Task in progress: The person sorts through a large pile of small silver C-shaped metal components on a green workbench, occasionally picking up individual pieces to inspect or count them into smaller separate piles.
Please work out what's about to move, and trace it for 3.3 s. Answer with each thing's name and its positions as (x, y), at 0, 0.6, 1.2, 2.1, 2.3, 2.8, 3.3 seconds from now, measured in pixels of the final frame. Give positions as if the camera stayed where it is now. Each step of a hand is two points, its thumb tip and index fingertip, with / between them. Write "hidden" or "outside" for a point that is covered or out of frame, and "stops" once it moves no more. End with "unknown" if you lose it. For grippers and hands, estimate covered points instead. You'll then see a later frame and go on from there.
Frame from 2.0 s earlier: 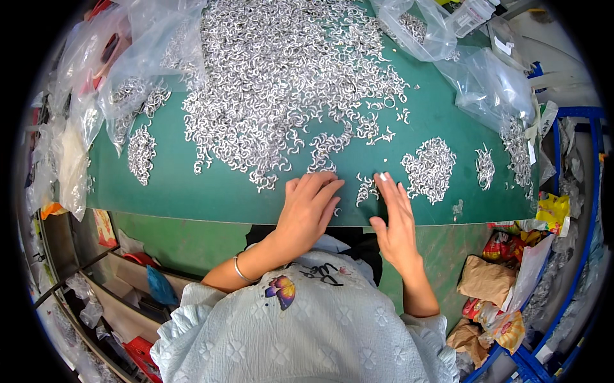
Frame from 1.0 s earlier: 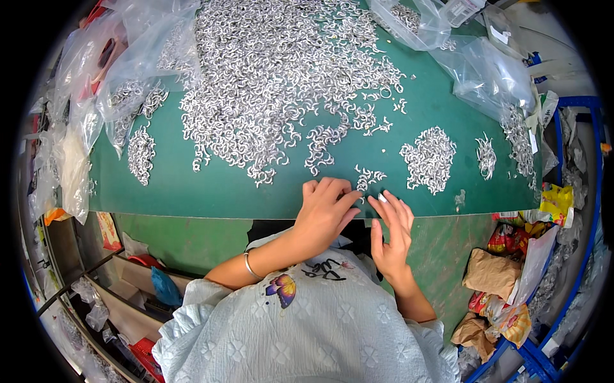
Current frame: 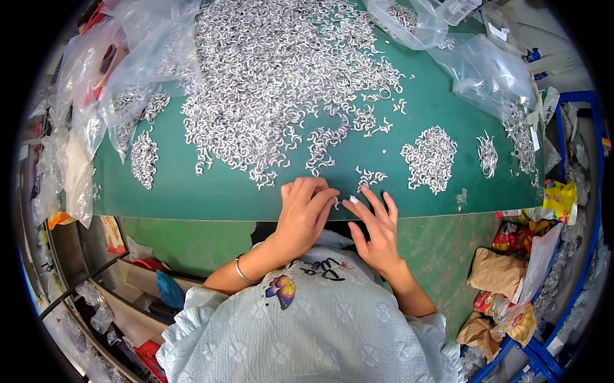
small bunch of silver C-shaped pieces: (369, 177) (372, 173) (394, 169) (405, 152) hidden hidden hidden
right hand: (353, 222)/(354, 202) (352, 208)/(363, 173) (367, 199)/(384, 166) (396, 152)/(418, 132) (391, 145)/(410, 125) (381, 138)/(387, 120) (361, 164)/(363, 145)

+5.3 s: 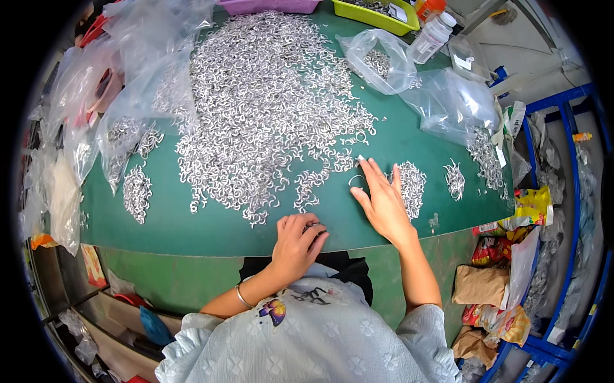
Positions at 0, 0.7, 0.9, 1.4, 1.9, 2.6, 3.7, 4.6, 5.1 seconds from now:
long thin curved silver piece: (355, 178) hidden hidden hidden hidden hidden (328, 209) (381, 220) hidden
left hand: (321, 236)/(322, 229) (303, 218)/(314, 204) (299, 215)/(317, 202) (319, 239)/(324, 221) (318, 246)/(322, 234) (316, 248)/(311, 220) (318, 235)/(325, 220) (358, 237)/(367, 230) (341, 231)/(350, 213)
right hand: (353, 187)/(367, 158) (326, 192)/(335, 165) (343, 166)/(349, 143) (322, 198)/(320, 168) (338, 202)/(336, 179) (338, 219)/(321, 199) (337, 206)/(334, 193) (391, 211)/(395, 203) (408, 200)/(413, 192)

